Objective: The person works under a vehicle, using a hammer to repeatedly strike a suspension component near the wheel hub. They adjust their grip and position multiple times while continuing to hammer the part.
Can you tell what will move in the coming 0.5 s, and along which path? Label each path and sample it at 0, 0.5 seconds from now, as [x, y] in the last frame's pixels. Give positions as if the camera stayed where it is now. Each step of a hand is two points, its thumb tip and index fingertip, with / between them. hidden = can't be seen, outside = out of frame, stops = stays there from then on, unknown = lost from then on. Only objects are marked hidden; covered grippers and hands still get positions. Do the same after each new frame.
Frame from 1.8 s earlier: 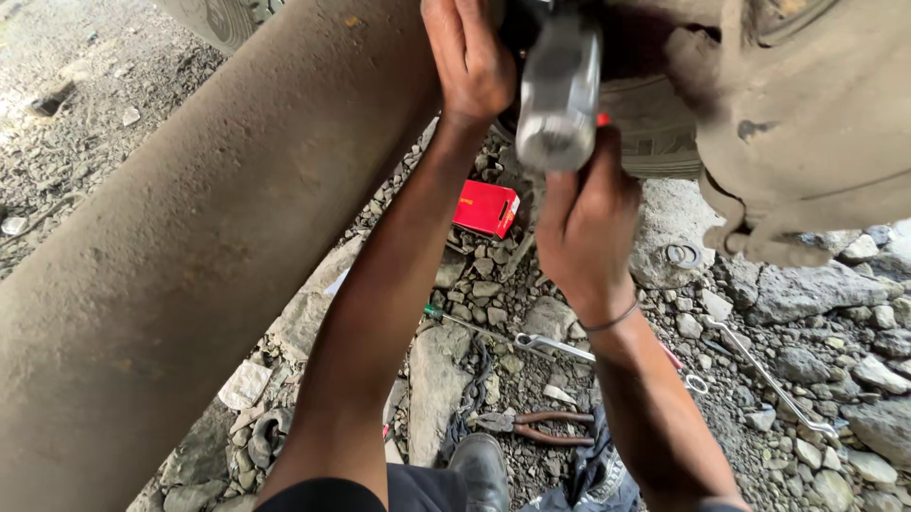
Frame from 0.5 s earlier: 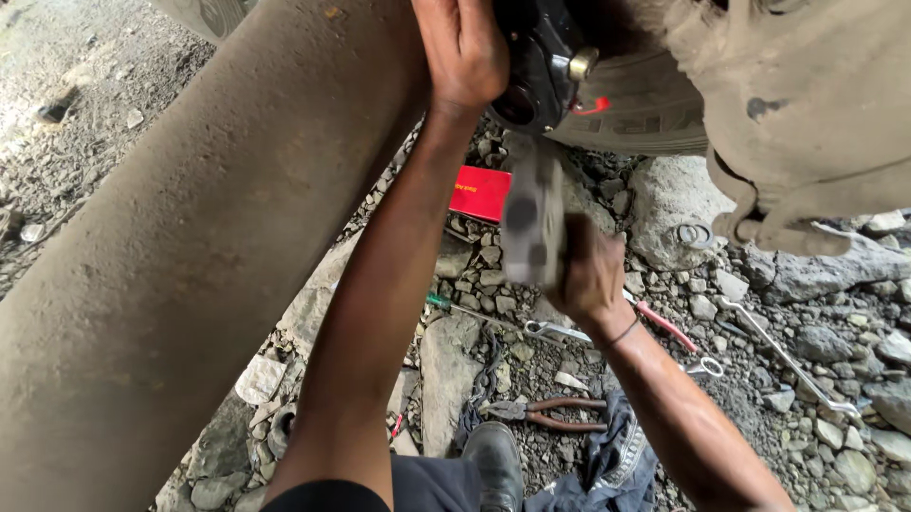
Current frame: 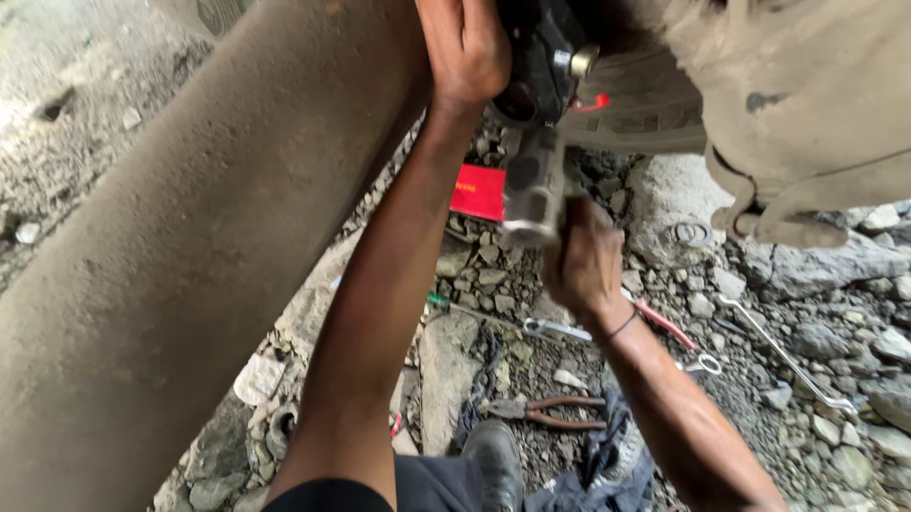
steel sledge hammer with wooden handle: [538, 188] [550, 276]
right hand: [561, 217]/[562, 205] [561, 240]/[570, 202]

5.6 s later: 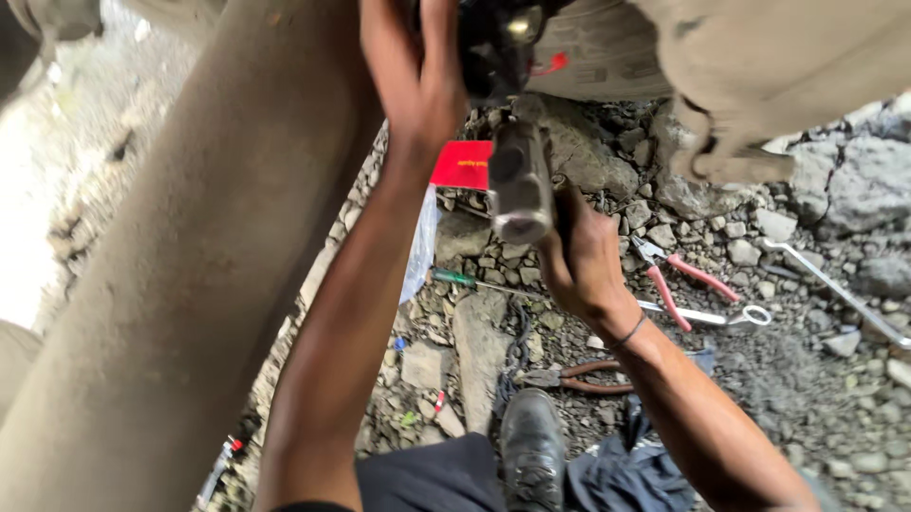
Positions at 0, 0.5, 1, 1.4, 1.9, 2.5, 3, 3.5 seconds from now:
steel sledge hammer with wooden handle: [527, 185] [598, 210] [551, 214] [488, 223] [456, 175] [505, 274] [468, 297] [474, 303]
left hand: outside [509, 80]/[381, 21] [485, 107]/[394, 29] [502, 101]/[403, 31] [471, 82]/[425, 43] [513, 99]/[419, 27] [519, 95]/[425, 28] [520, 96]/[426, 24]
right hand: [544, 221]/[546, 214] [602, 238]/[602, 230] [572, 253]/[576, 232] [536, 249]/[531, 210] [488, 215]/[505, 189] [508, 266]/[538, 218] [493, 260]/[513, 231] [497, 257]/[519, 218]

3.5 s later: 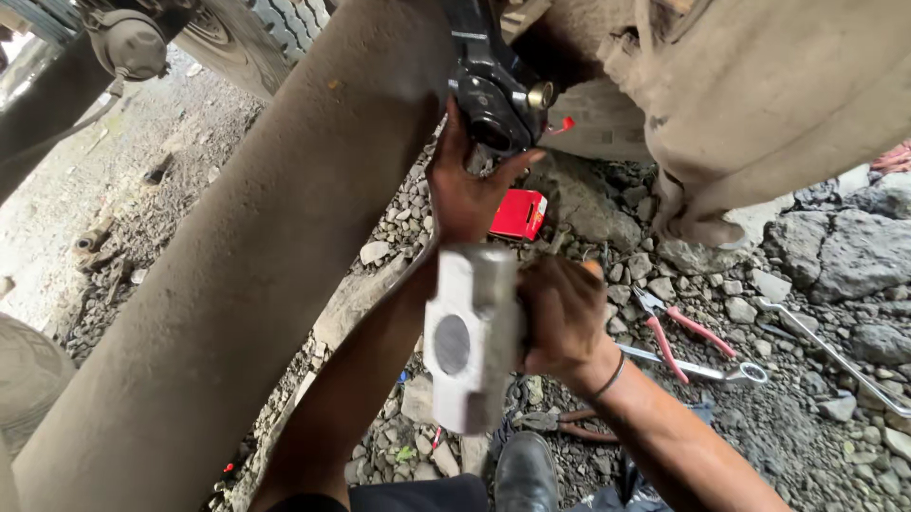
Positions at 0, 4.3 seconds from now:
steel sledge hammer with wooden handle: [478, 336] [543, 210]
right hand: [502, 295]/[524, 261] [563, 232]/[568, 213]

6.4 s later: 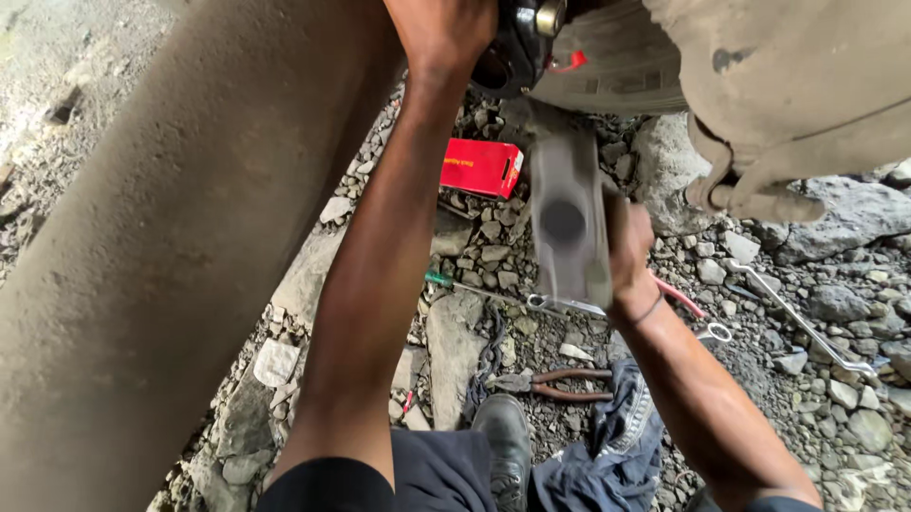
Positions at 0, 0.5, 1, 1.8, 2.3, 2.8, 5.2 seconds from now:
steel sledge hammer with wooden handle: [572, 220] [554, 241] [577, 251] [576, 104] outside [546, 155] [535, 153]
right hand: [570, 212]/[584, 195] [544, 242]/[562, 233] [515, 266]/[531, 239] [470, 186]/[500, 127] [483, 122]/[518, 86] [547, 181]/[552, 177] [551, 177]/[555, 158]

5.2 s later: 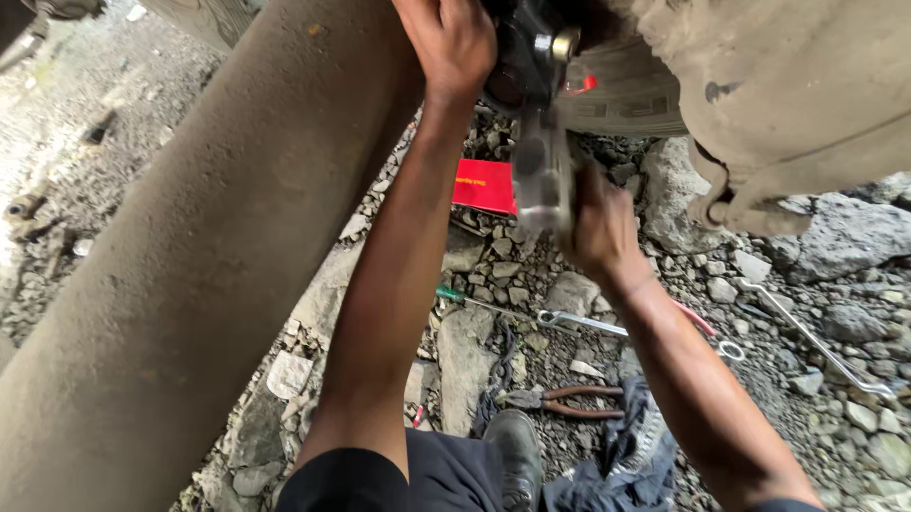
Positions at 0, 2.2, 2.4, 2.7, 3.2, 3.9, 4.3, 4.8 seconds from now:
steel sledge hammer with wooden handle: [547, 174] [667, 296] [630, 274] [583, 283] [575, 318] [591, 372] stops
right hand: [561, 196]/[565, 178] [656, 335]/[663, 308] [635, 306]/[639, 303] [593, 316]/[596, 305] [561, 328]/[583, 322] [583, 5]/outside outside [624, 41]/[596, 25]

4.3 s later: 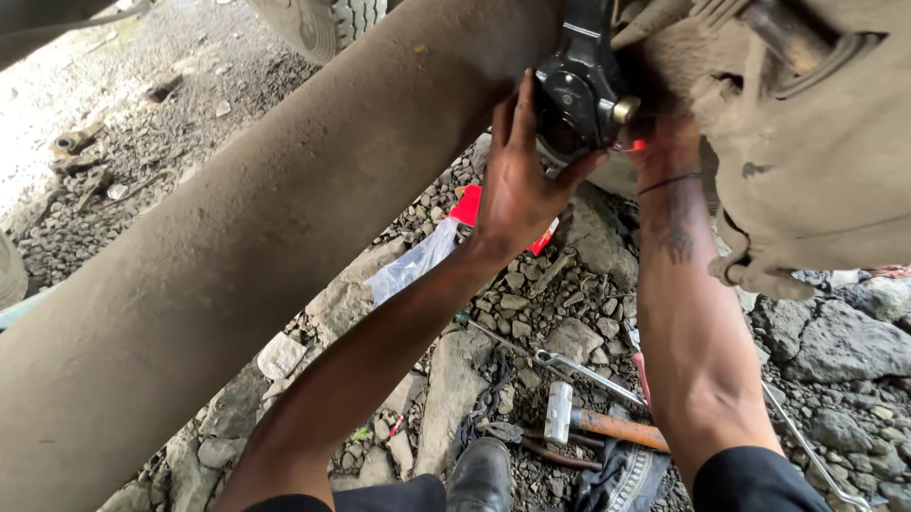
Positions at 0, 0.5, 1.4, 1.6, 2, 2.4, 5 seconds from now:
left hand: [602, 157]/[518, 64] [604, 161]/[514, 66] [609, 149]/[519, 57] stops
right hand: [689, 52]/[622, 13] [671, 119]/[648, 100] [663, 130]/[668, 115] [660, 130]/[663, 118] [657, 131]/[654, 124] [672, 123]/[659, 115] [633, 258]/[646, 242]

